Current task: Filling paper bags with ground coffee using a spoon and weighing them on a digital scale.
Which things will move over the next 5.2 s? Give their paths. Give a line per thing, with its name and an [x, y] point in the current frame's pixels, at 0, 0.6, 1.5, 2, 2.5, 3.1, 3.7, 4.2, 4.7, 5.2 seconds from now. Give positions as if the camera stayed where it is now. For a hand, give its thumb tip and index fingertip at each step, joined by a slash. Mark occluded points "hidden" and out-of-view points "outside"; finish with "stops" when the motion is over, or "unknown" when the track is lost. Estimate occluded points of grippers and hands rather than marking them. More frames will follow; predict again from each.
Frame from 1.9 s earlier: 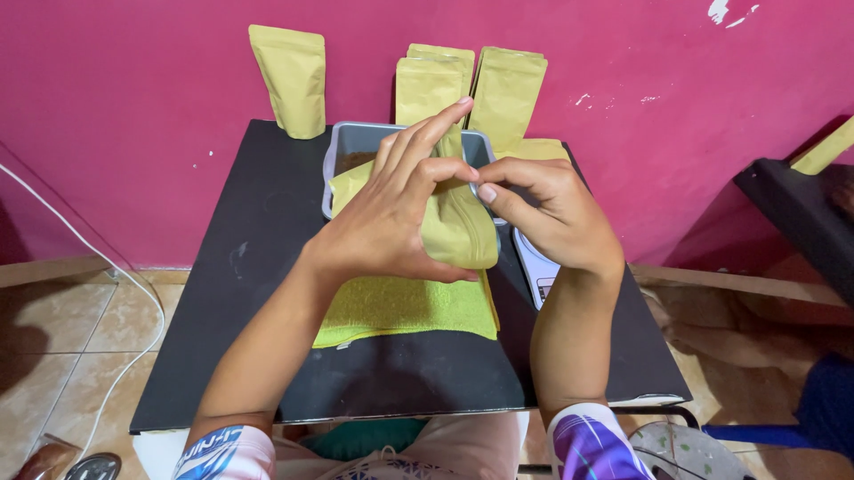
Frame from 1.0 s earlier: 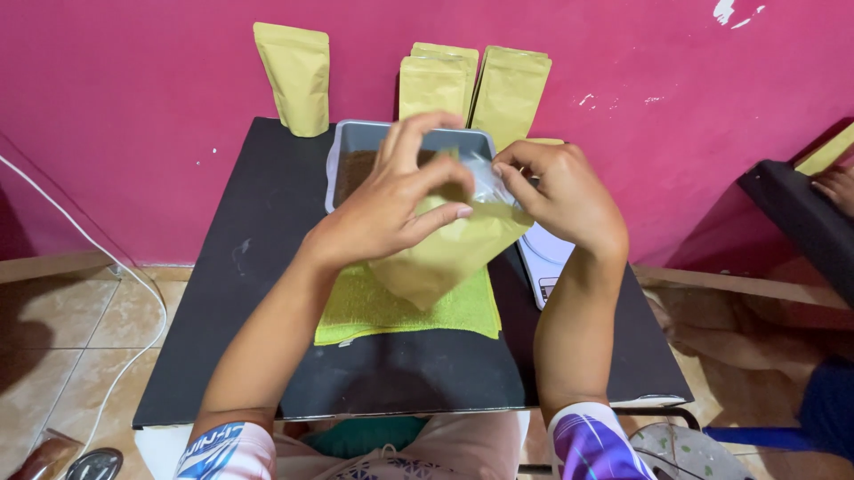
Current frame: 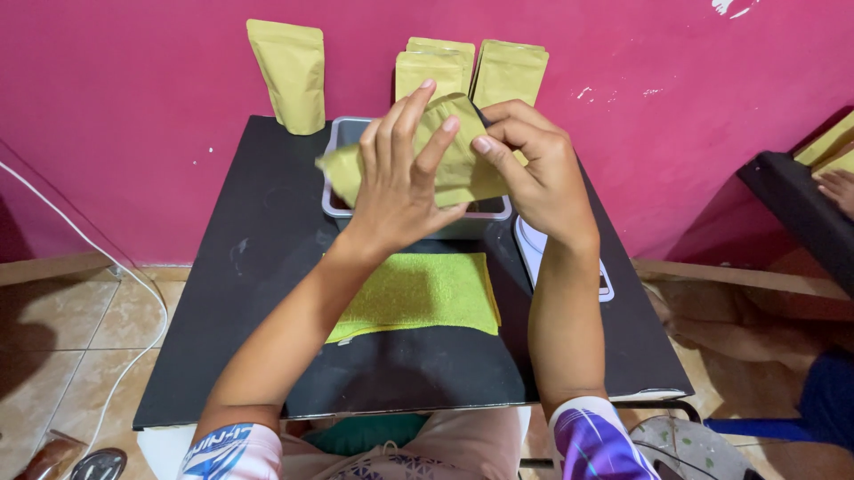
yellow paper pouch: [427, 157] [430, 140] [495, 105] [492, 101] [458, 117] [446, 132] [421, 137] [409, 135] [401, 157] [411, 157]
left hand: [476, 191]/[457, 123] [458, 189]/[423, 96] [431, 195]/[364, 43] [382, 107]/[365, 41] [450, 213]/[430, 84] [444, 206]/[419, 83] [417, 156]/[398, 91] [466, 187]/[406, 85] [437, 212]/[428, 97] [423, 195]/[401, 138]
right hand: [481, 143]/[480, 154] [472, 137]/[469, 140] [615, 111]/[599, 77] [610, 106]/[599, 76] [535, 137]/[535, 91] [506, 165]/[511, 113] [464, 159]/[460, 161] [441, 159]/[443, 158] [450, 191]/[439, 164] [455, 168]/[464, 118]

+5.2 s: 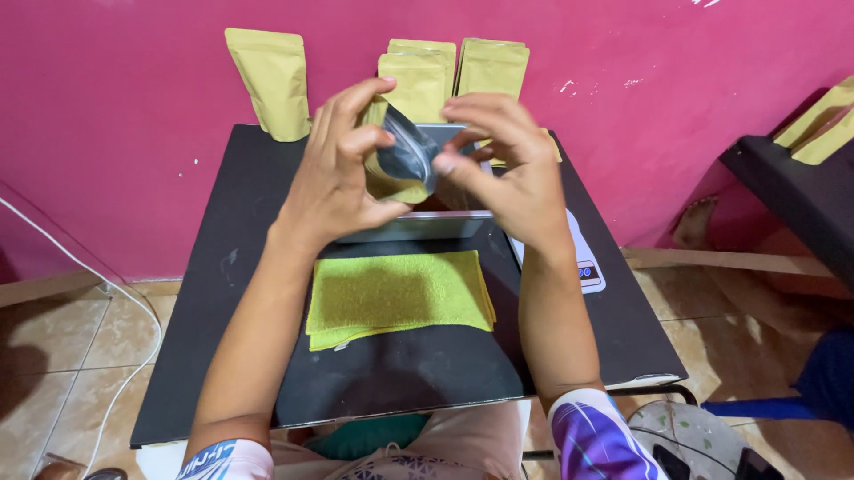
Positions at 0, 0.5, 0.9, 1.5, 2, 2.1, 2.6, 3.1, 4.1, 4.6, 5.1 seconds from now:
yellow paper pouch: [394, 157] [270, 234] [323, 452] [300, 420] [306, 421] [306, 427] [171, 430] [184, 247] [282, 272] [294, 237] [289, 230]
white plastic spoon: [339, 178] [339, 178] [339, 178] [339, 178] [339, 198] [341, 203] [315, 209] [351, 217] [413, 194] [382, 207] [405, 209]
gray plastic tub of ground coffee: [411, 181] [411, 181] [406, 177] [402, 192] [409, 205] stops
left hand: [409, 195]/[383, 139] [274, 289]/[275, 85] [242, 344]/[287, 386] [376, 166]/[379, 230] [388, 383]/[356, 438] [322, 409]/[290, 452] [230, 343]/[251, 308] [342, 262]/[266, 121] [328, 264]/[308, 184] [332, 256]/[312, 177] [331, 254]/[306, 171]
right hand: [438, 166]/[444, 116] [409, 162]/[415, 158] [361, 201]/[379, 209] [357, 229]/[375, 231] [362, 207]/[356, 202] [364, 204]/[360, 209] [383, 210]/[380, 220] [393, 188]/[385, 196] [443, 179]/[445, 187] [422, 191]/[419, 198] [435, 191]/[434, 200]

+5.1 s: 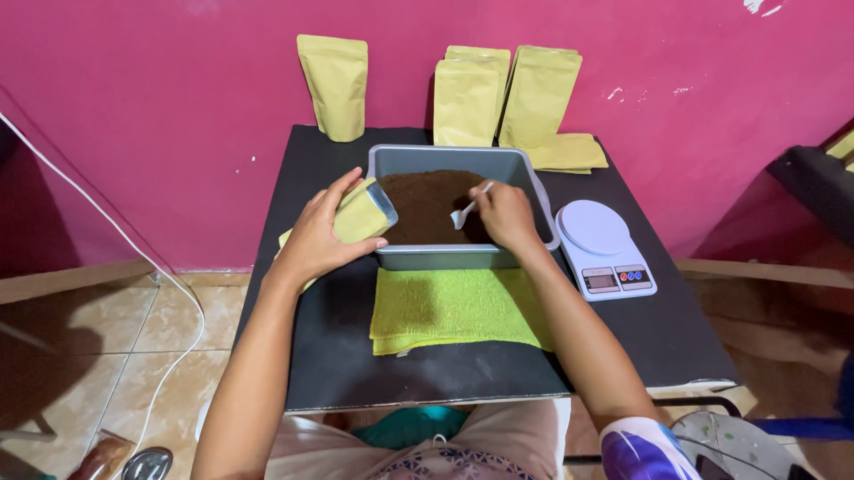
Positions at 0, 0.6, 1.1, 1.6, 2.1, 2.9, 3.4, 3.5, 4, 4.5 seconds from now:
yellow paper pouch: [342, 228] [356, 239] [357, 236] [354, 236] [354, 233] [357, 235] stops
left hand: [379, 252]/[359, 172] [395, 251]/[369, 203] [398, 250]/[373, 199] [398, 251]/[376, 199] [397, 244]/[378, 198] [399, 246]/[380, 200] [400, 256]/[379, 202] stops
right hand: [476, 194]/[475, 203] [469, 198]/[466, 205] [473, 196]/[471, 202] [473, 200]/[472, 208] [478, 194]/[477, 202] [482, 190]/[482, 199] [483, 188]/[479, 196] [465, 198]/[462, 204] [467, 201]/[464, 205] [486, 179]/[474, 186]

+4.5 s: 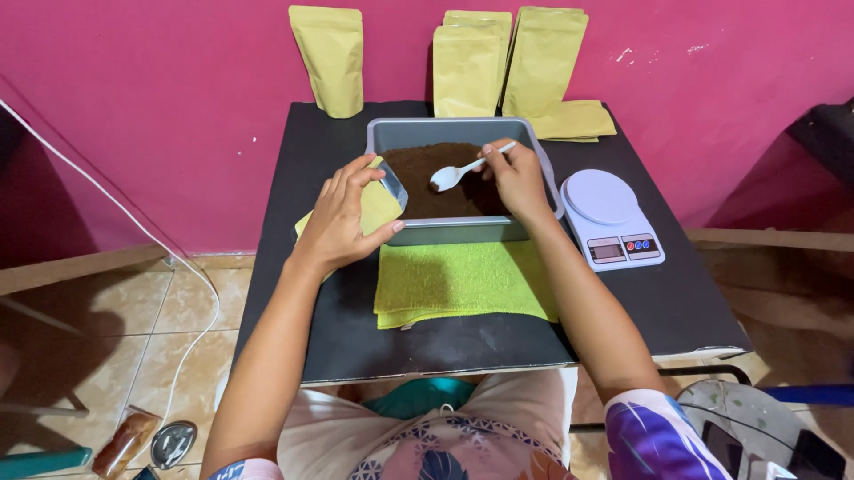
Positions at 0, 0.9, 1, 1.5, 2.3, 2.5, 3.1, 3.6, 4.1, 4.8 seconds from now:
white plastic spoon: [464, 169] [471, 177] [459, 183] [464, 183] [461, 184] [470, 174] [464, 181] [468, 177] [461, 179] [454, 134]
right hand: [488, 149]/[476, 157] [482, 164]/[480, 169] [464, 174]/[460, 178] [468, 170]/[466, 178] [467, 170]/[464, 178] [481, 160]/[476, 165] [471, 169]/[468, 175] [479, 160]/[475, 168] [467, 165]/[460, 172] [482, 106]/[474, 114]

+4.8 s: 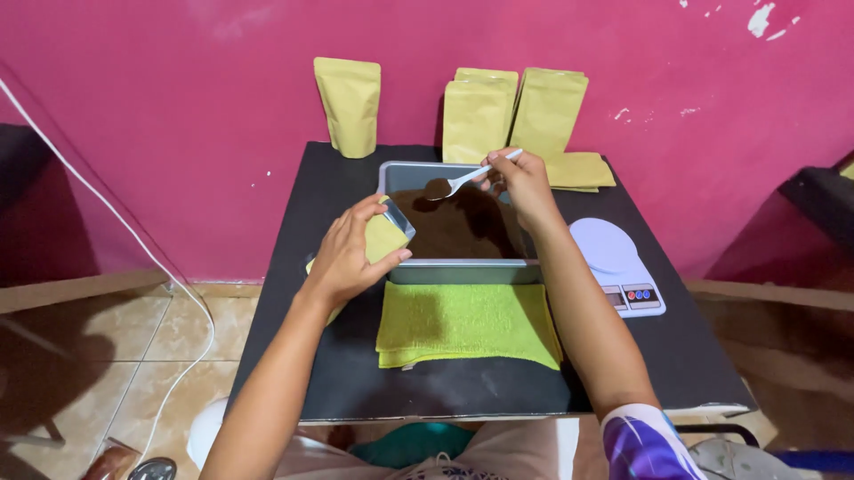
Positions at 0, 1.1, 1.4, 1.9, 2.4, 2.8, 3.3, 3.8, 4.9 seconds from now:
yellow paper pouch: [366, 249] [365, 248] [364, 249] [365, 246] [356, 241] [365, 247] [346, 227] [349, 203] [352, 195]
white plastic spoon: [464, 179] [424, 203] [479, 184] [469, 208] [471, 213] [467, 213] [455, 205] [450, 210] [442, 215]
left hand: [407, 256]/[383, 209] [407, 253]/[381, 210] [405, 253]/[379, 211] [408, 254]/[376, 209] [391, 236]/[350, 199] [411, 256]/[380, 205] [381, 229]/[313, 186] [369, 220]/[306, 197] [375, 220]/[330, 188]
right hand: [492, 155]/[484, 162] [443, 189]/[433, 191] [496, 165]/[489, 171] [475, 193]/[471, 199] [471, 199]/[472, 206] [469, 198]/[468, 204] [465, 191]/[460, 197] [453, 199]/[452, 207] [445, 208]/[443, 211]

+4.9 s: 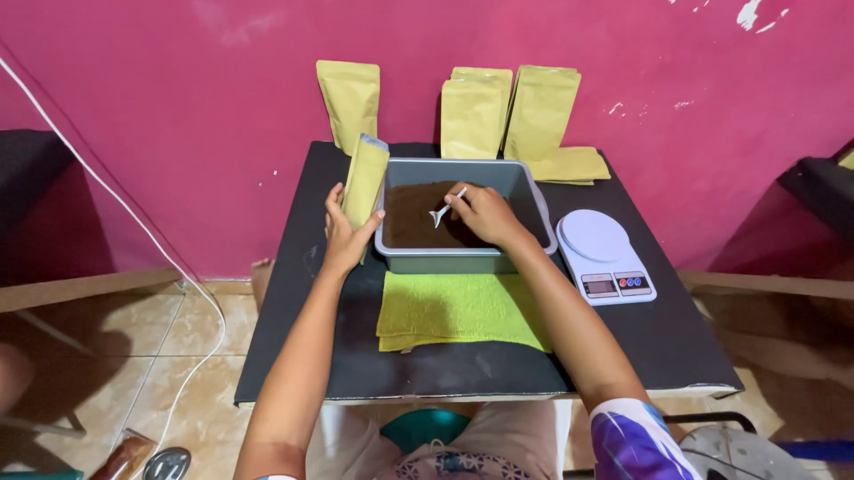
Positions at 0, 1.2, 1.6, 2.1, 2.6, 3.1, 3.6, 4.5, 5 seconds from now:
yellow paper pouch: [362, 191] [366, 193] [367, 194] [369, 198] [367, 215] [358, 219] [343, 219] stops
white plastic spoon: [447, 208] [457, 195] [451, 205] [451, 207] [450, 208] [452, 201] [463, 206] [468, 203] [464, 198]
left hand: [384, 213]/[341, 185] [384, 212]/[345, 185] [384, 214]/[346, 184] [388, 225]/[345, 180] [406, 242]/[347, 166] [394, 226]/[344, 161] [388, 220]/[343, 167] stops
right hand: [449, 201]/[448, 204] [466, 184]/[462, 188] [450, 202]/[452, 205] [453, 201]/[453, 202] [450, 203]/[450, 202] [455, 194]/[455, 194] [468, 192]/[468, 198] [473, 186]/[477, 194] [471, 183]/[467, 189]

